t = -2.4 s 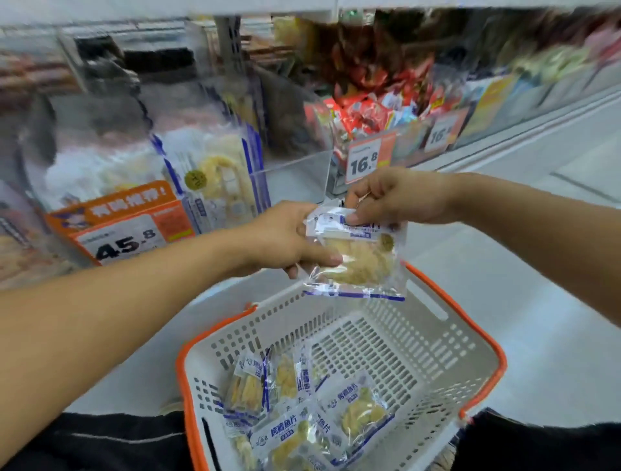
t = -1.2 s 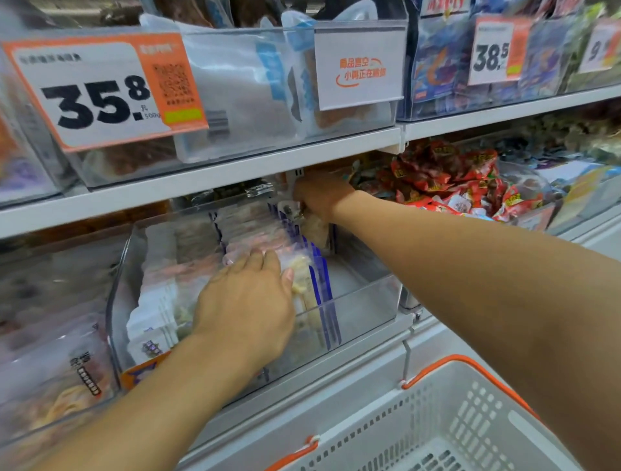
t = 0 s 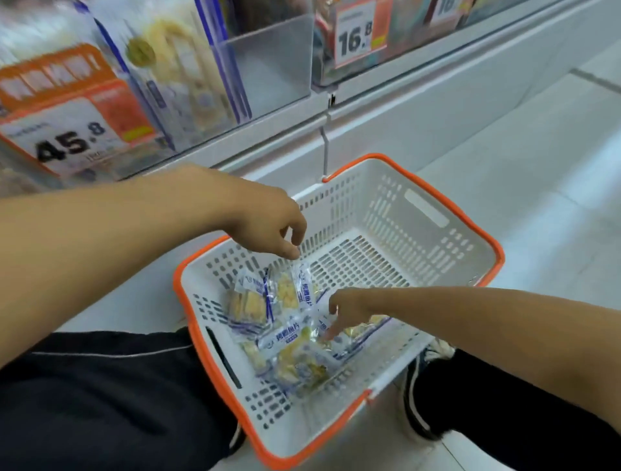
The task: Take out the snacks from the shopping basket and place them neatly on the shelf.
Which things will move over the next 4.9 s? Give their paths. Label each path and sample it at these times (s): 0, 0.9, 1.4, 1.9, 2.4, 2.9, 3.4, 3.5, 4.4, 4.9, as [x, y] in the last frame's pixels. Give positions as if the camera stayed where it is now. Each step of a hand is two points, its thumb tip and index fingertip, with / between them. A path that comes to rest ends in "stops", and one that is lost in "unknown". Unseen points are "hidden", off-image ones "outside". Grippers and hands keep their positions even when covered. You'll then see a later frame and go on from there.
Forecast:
clear and blue fish snack packet: [294, 345] outside outside outside hidden hidden hidden hidden hidden hidden
clear and blue fish snack packet: hidden hidden hidden hidden [268, 325] [292, 350] outside outside outside outside
left hand: [304, 255]/[299, 245] [281, 36]/[271, 2] outside outside [274, 68]/[263, 62] [282, 245]/[277, 227] [326, 160]/[326, 70] [316, 78]/[310, 57] [175, 16]/[141, 13] [172, 7]/[145, 2]
right hand: [321, 334]/[341, 318] outside outside outside outside/[299, 48] [304, 348]/[314, 341] [333, 63]/[307, 51] [322, 35]/[307, 40] outside outside

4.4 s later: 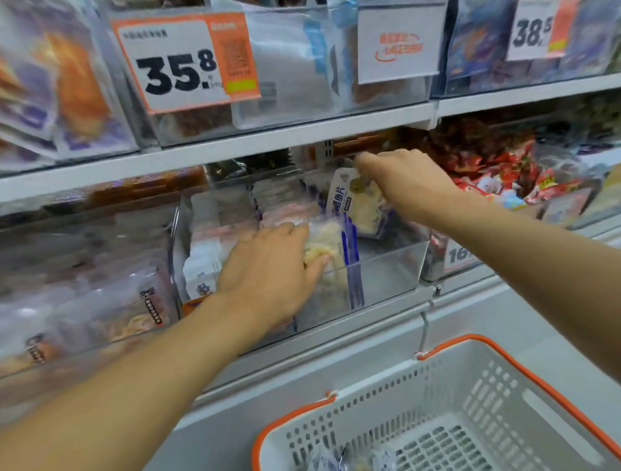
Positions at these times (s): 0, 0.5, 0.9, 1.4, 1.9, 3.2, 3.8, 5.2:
clear and blue fish snack packet: [359, 202] [345, 190] [342, 181] [341, 181] [337, 195] [360, 222] hidden hidden
clear and blue fish snack packet: hidden hidden hidden hidden hidden [434, 354] [365, 172] [345, 209]
left hand: [329, 251]/[305, 243] [327, 244]/[307, 234] [326, 244]/[306, 238] [325, 241]/[308, 232] [330, 241]/[311, 228] [419, 370]/[400, 367] [341, 247]/[302, 250] [332, 243]/[310, 234]
right hand: [384, 179]/[364, 169] [342, 145]/[334, 137] [363, 153]/[343, 135] [370, 173]/[352, 152] [352, 197]/[334, 175] [423, 315]/[422, 301] [400, 158]/[375, 153] [354, 185]/[350, 181]

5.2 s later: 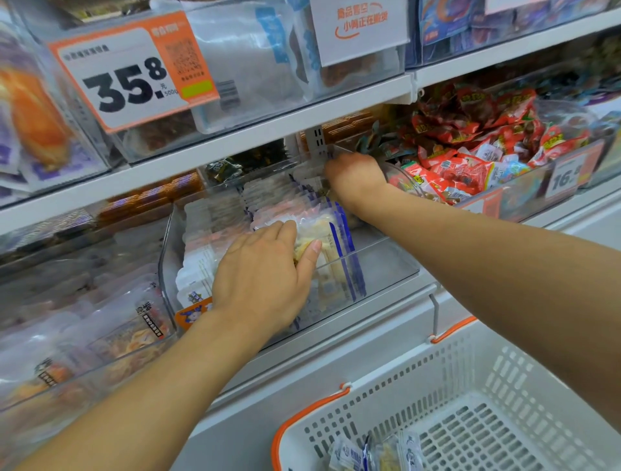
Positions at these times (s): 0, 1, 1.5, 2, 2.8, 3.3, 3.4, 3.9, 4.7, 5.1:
clear and blue fish snack packet: outside outside outside outside [370, 152] [343, 177] [341, 183] [341, 196] [344, 199] [344, 199]
left hand: [318, 238]/[298, 231] [396, 288]/[382, 284] outside/[424, 433] outside/[397, 427] [334, 248]/[295, 195] [307, 236]/[295, 239] [304, 231]/[294, 240] [301, 227]/[291, 246] [406, 414]/[398, 387] [399, 425]/[389, 401]
right hand: [343, 173]/[340, 169] [391, 216]/[423, 228] outside outside [397, 130]/[390, 127] [360, 145]/[348, 143] [360, 164]/[345, 157] [355, 180]/[342, 170] [453, 393]/[485, 405] outside

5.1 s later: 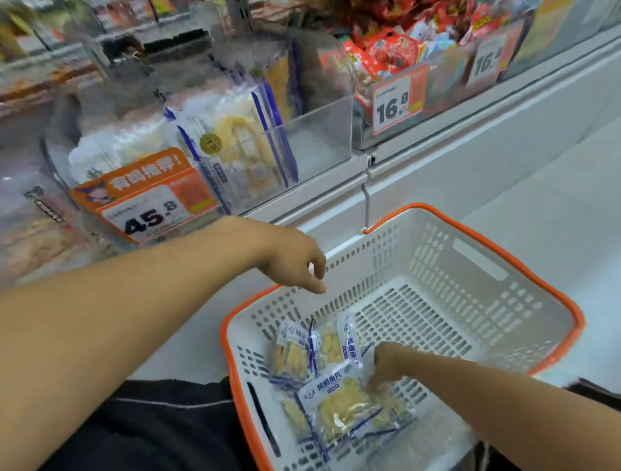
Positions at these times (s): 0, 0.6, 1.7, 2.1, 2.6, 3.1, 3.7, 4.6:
clear and blue fish snack packet: [386, 403] [378, 369] [248, 29] [281, 93] [277, 94] [279, 88] [279, 88] hidden
clear and blue fish snack packet: [340, 406] [340, 406] hidden hidden hidden hidden [359, 419] [301, 59]
left hand: [328, 288]/[322, 276] [323, 289]/[316, 276] [247, 111]/[209, 120] [247, 113]/[211, 119] [244, 114]/[209, 122] [278, 99]/[258, 76] [348, 303]/[338, 285] [314, 103]/[298, 92]
right hand: [364, 386]/[379, 378] [374, 343]/[374, 343] outside [293, 68]/[280, 55] [284, 51]/[269, 46] [311, 72]/[297, 63] [363, 397]/[381, 387] [325, 57]/[320, 52]

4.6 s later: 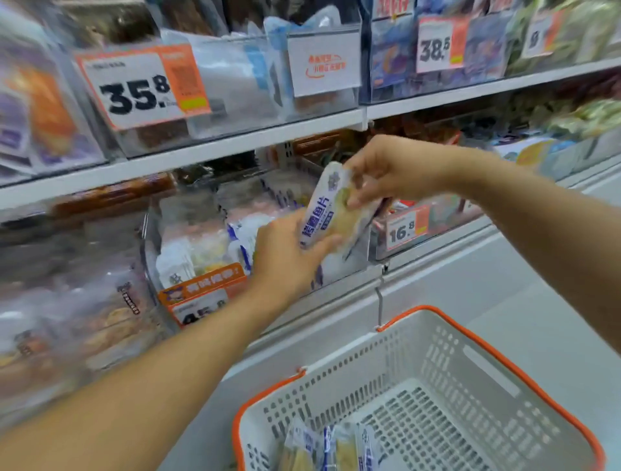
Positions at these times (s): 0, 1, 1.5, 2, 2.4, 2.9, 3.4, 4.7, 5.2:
clear and blue fish snack packet: [338, 216] [319, 214] [309, 209] [309, 206] [309, 206] [309, 206] hidden hidden hidden
clear and blue fish snack packet: [351, 450] [351, 450] [351, 450] [351, 450] [351, 450] [353, 434] [331, 204] [315, 211] [316, 210]
left hand: [343, 236]/[331, 226] [293, 240]/[261, 238] [292, 240]/[262, 232] [321, 245]/[312, 245] [331, 436]/[317, 415] [328, 401]/[326, 358] [333, 218]/[319, 210] [283, 221]/[259, 239] [280, 212]/[269, 237]
right hand: [352, 207]/[349, 202] [326, 189]/[311, 185] [320, 193]/[299, 175] [315, 202]/[330, 204] [365, 455]/[370, 418] [358, 417]/[357, 406] [372, 210]/[358, 212] [332, 187]/[319, 178] [322, 185]/[313, 183]

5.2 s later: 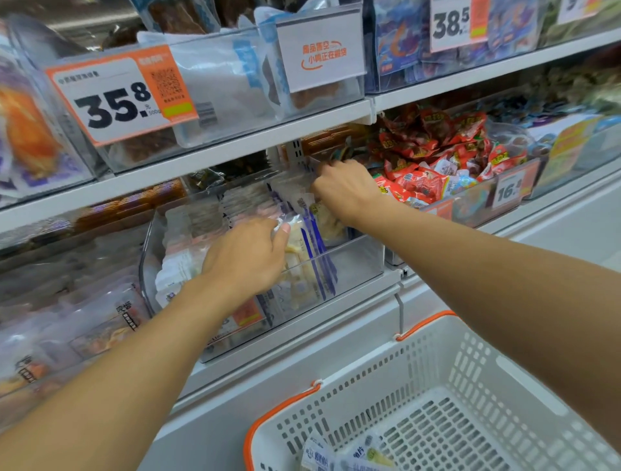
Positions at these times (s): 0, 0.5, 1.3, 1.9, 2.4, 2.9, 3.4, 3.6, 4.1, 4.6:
clear and blue fish snack packet: [325, 216] [320, 217] [308, 208] [320, 225] [320, 225] [320, 225] hidden hidden hidden hidden
clear and blue fish snack packet: hidden hidden hidden outside outside [360, 295] [289, 183] [329, 144] [327, 217] [317, 223]
left hand: [284, 221]/[275, 249] [276, 219]/[268, 253] [274, 221]/[269, 239] [377, 338]/[362, 339] [378, 442]/[365, 421] [379, 329]/[380, 304] [322, 202]/[328, 193] [305, 195]/[296, 201] [267, 229]/[270, 231] [266, 226]/[270, 224]
right hand: [330, 188]/[321, 186] [335, 211]/[315, 190] [307, 224]/[294, 242] [394, 371]/[393, 373] outside [367, 252]/[384, 273] [334, 205]/[336, 206] [371, 125]/[380, 124] [338, 185]/[326, 190] [333, 197]/[304, 185]

